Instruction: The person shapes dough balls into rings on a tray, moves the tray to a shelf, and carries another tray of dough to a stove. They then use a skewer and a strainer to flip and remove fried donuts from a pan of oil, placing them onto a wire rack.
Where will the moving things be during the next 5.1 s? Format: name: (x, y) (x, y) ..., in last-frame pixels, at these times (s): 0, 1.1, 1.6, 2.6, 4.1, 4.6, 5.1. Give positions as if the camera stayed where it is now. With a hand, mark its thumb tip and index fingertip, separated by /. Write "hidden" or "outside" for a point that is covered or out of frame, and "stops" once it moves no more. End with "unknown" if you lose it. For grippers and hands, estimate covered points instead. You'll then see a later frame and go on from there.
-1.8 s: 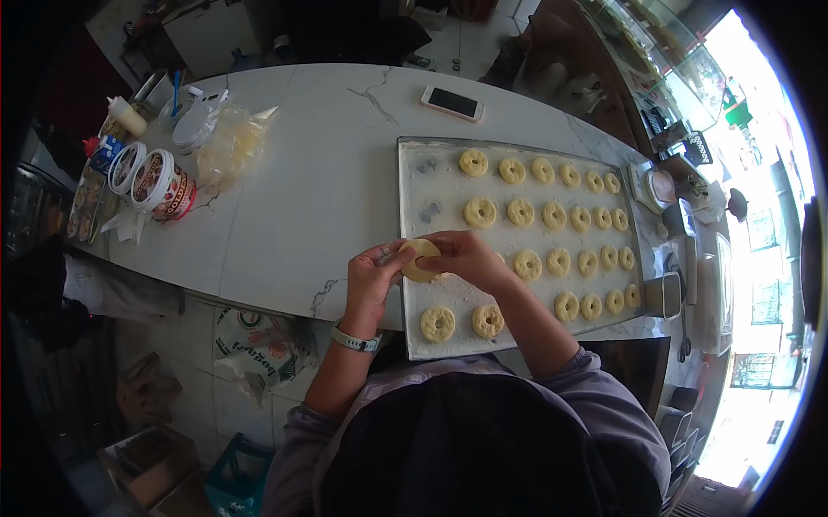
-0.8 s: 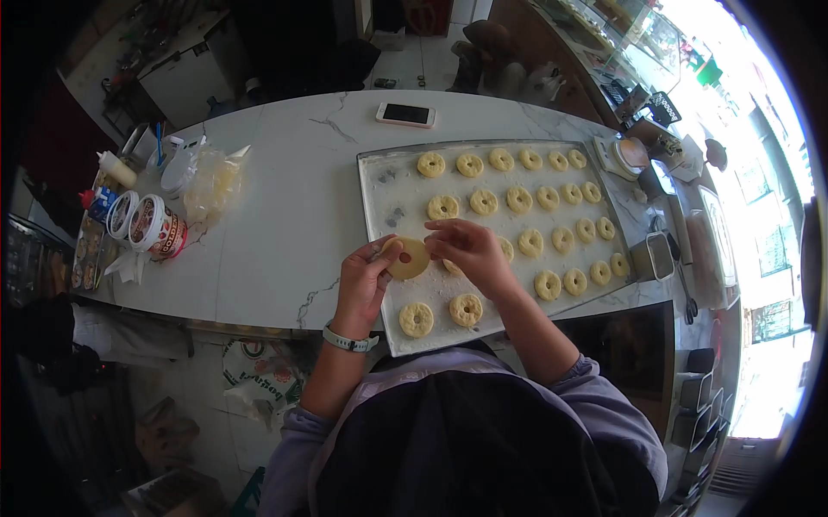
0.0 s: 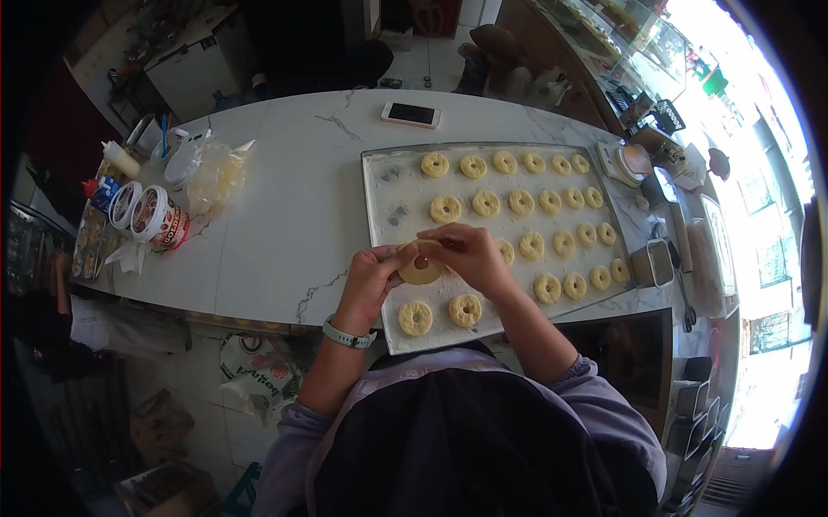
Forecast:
raw dough ring: (420, 262) (411, 252) (403, 208) (403, 208) (396, 210) (399, 205) (441, 242)
left hand: (408, 249)/(413, 250) (382, 229)/(391, 226) (384, 228)/(374, 206) (589, 262)/(587, 248) (387, 303)/(388, 319) (394, 306)/(388, 315) (452, 323)/(447, 329)
right hand: (429, 252)/(421, 240) (413, 245)/(403, 234) (460, 195)/(459, 181) (613, 280)/(617, 265) (625, 236)/(625, 240) (616, 248)/(619, 251) (606, 204)/(605, 206)

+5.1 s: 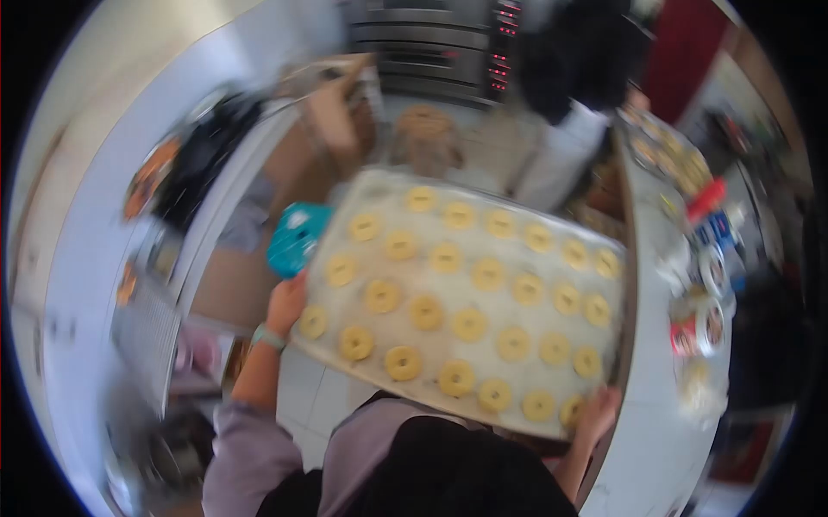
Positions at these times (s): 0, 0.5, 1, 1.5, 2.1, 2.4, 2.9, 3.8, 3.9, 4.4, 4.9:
raw dough ring: (365, 227) (451, 141) (524, 163) (599, 206) (647, 226) (640, 239) (640, 239) hidden hidden hidden hidden
baking tray of dough rings: (466, 300) (520, 203) (585, 219) (625, 236) (644, 242) stops
baking tray of dough balls and skewers: hidden hidden hidden hidden (623, 242) (607, 275) (589, 250) (560, 275) (580, 299) (634, 513) hidden
left hand: (307, 274)/(312, 287) (401, 208)/(401, 230) (491, 190)/(491, 208) (582, 243)/(585, 251) (638, 260)/(636, 271) (609, 279)/(607, 290) (553, 240)/(549, 260) (383, 213)/(384, 229) (391, 231)/(385, 229) (603, 379)/(583, 389) outside
right hand: (602, 389)/(601, 392) (643, 274)/(646, 279) (659, 268)/(661, 273) (679, 257)/(683, 253) (703, 287)/(706, 294) (701, 285)/(706, 294) (616, 304)/(600, 302) (597, 357)/(579, 348) (609, 399)/(590, 384) outside unknown

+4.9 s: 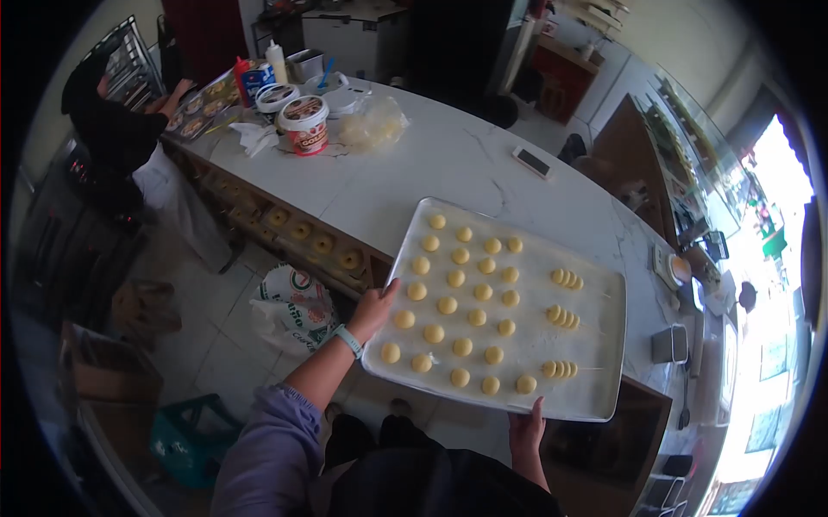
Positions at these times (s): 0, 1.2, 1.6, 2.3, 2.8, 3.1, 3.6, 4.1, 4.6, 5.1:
left hand: (397, 282)/(392, 308) outside outside outside outside outside unknown
right hand: (544, 399)/(536, 389) (280, 456)/(285, 455) outside outside outside outside unknown

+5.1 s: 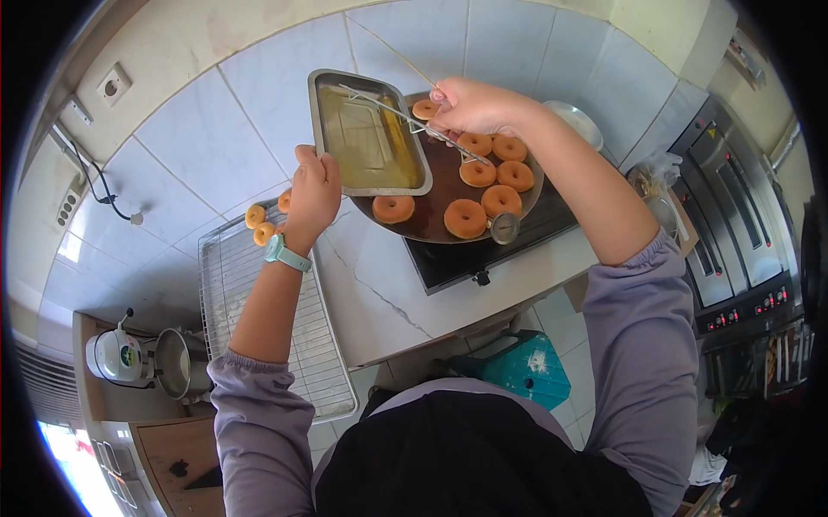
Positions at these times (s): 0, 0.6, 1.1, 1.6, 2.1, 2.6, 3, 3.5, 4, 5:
wooden skewer: (395, 52) (427, 71) (427, 86) (433, 103) (451, 88) (497, 99) (503, 108) (519, 133) (363, 245) (450, 147)
small steel drip pan: (369, 133) (382, 104) (401, 89) (393, 71) (406, 69) (397, 57) (328, 62) (264, 255) (349, 278) (362, 260)
small wire rack: (414, 123) (428, 97) (423, 109) (423, 165) (448, 166) (455, 152) (460, 159) (503, 145) (351, 274) (362, 260)
left hand: (329, 157)/(316, 160) (357, 139)/(343, 143) (372, 131)/(357, 132) (363, 116)/(348, 116) (373, 125)/(358, 121) (361, 118)/(348, 110) (311, 111)/(301, 117) (227, 295)/(232, 299) (333, 308)/(328, 307) (288, 382)/(293, 378)
right hand: (432, 125)/(437, 112) (454, 108)/(459, 87) (453, 134)/(464, 121) (468, 185)/(475, 173) (488, 176)/(486, 161) (501, 160)/(500, 148) (499, 175)/(508, 164) (533, 133)/(516, 142) (365, 300)/(372, 288) (465, 160)/(473, 161)

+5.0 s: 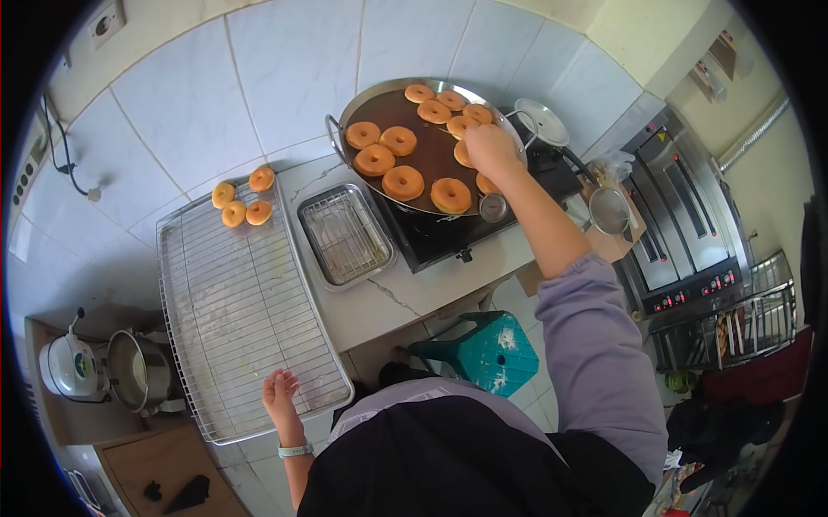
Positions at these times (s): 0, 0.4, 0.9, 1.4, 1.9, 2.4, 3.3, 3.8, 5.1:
wooden skewer: (463, 127) (445, 113) (480, 133) (374, 359) (387, 333) (373, 319) (284, 376) (273, 403) (282, 403)
mesh strainer with handle: (609, 211) (609, 211) (609, 211) (609, 211) (609, 211) (610, 211) (509, 90) (479, 145) (473, 95)
fried donut: hidden hidden hidden hidden hidden hidden hidden (441, 140) (464, 98)
fried donut: hidden hidden hidden hidden hidden hidden hidden (463, 126) (479, 76)
fried donut: hidden hidden hidden hidden hidden hidden hidden (492, 141) (504, 99)
fried donut: hidden hidden hidden hidden hidden hidden hidden (507, 170) (512, 121)
left hand: (278, 375)/(281, 370) (263, 384)/(267, 379) (265, 378)/(268, 373) (358, 348)/(362, 346) (367, 326)/(378, 325) (367, 312)/(379, 314) (279, 373)/(296, 369) (259, 401)/(276, 394) (264, 400)/(281, 394)
right hand: (471, 141)/(477, 142) (461, 120)/(469, 121) (488, 147)/(494, 151) (493, 259)/(488, 259) (549, 267)/(537, 272) (595, 237)/(592, 239) (574, 172)/(576, 160) (560, 187)/(566, 191) (572, 173)/(560, 171)

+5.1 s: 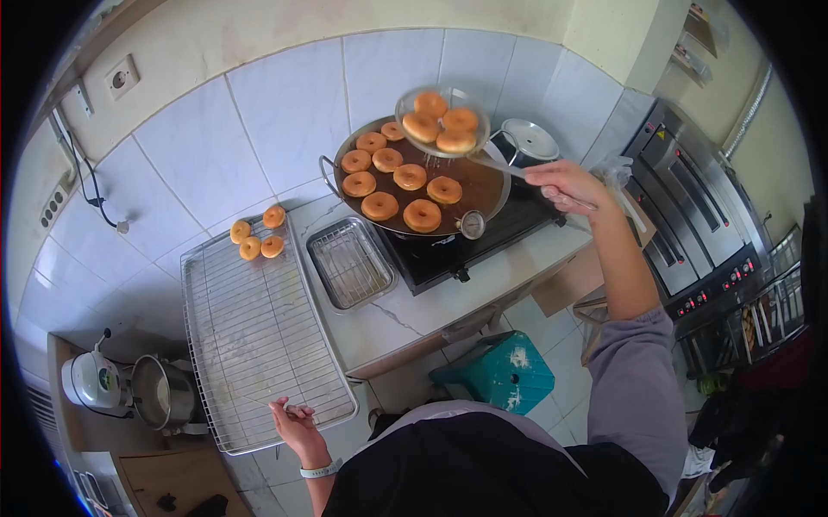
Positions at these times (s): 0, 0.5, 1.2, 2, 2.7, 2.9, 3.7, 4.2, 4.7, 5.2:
wooden skewer: (285, 408) (281, 418) (260, 449) (276, 446) (274, 444) (270, 445) (258, 453) (271, 444) stops
mesh strainer with handle: (442, 123) (393, 128) (306, 251) (314, 246) (310, 247) (320, 265) (239, 314) (325, 107) (452, 115) (427, 166)
fried donut: (420, 127) (379, 123) (300, 256) (296, 254) (290, 260) (303, 276) (256, 379) stops
fried donut: (431, 105) (393, 106) (306, 230) (302, 228) (302, 234) (313, 250) (248, 344) stops
fried donut: (459, 121) (426, 126) (338, 238) (335, 223) (333, 225) (341, 242) (266, 317) (284, 317) stops
fried donut: (455, 140) (407, 138) (325, 259) (330, 247) (324, 254) (332, 266) (278, 352) stops
left hand: (269, 404)/(284, 400) (265, 412)/(280, 408) (249, 448)/(262, 441) (256, 444)/(270, 438) (257, 441)/(270, 436) (258, 440)/(272, 434) (252, 449)/(266, 442) (256, 444)/(269, 438) stops
right hand: (533, 178)/(524, 178) (498, 190)/(487, 186) (391, 319)/(390, 304) (387, 315)/(386, 303) (382, 312)/(383, 299) (382, 319)/(383, 306) (341, 341)/(331, 318) (429, 197)/(428, 164) (514, 170)/(513, 155) (494, 184)/(493, 187)

